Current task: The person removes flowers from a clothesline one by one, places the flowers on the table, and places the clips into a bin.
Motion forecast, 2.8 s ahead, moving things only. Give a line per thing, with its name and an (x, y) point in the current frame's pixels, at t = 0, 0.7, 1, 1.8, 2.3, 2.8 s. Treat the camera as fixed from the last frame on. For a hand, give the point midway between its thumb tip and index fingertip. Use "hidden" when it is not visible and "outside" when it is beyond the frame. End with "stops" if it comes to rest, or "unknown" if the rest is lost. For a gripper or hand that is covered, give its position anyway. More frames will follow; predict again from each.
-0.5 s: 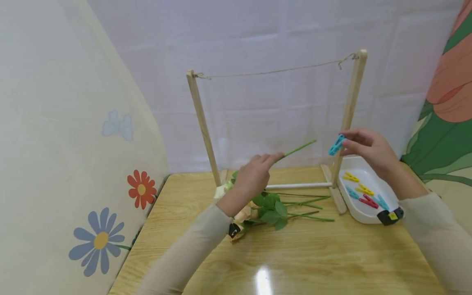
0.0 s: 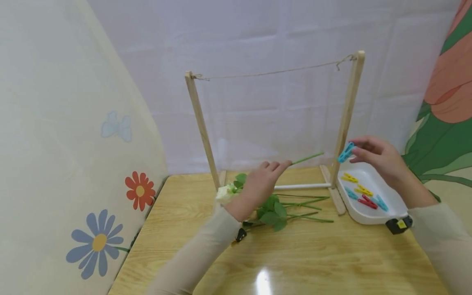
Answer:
white rose with green stem: (267, 175) (266, 182) (267, 186) (263, 191) (262, 194) (262, 195)
blue clothespin: (346, 152) (356, 159) (362, 160) (370, 164) (371, 168) (373, 172)
left hand: (265, 168) (273, 177) (276, 181) (281, 191) (281, 195) (280, 198)
right hand: (334, 148) (344, 154) (349, 156) (354, 159) (353, 163) (354, 168)

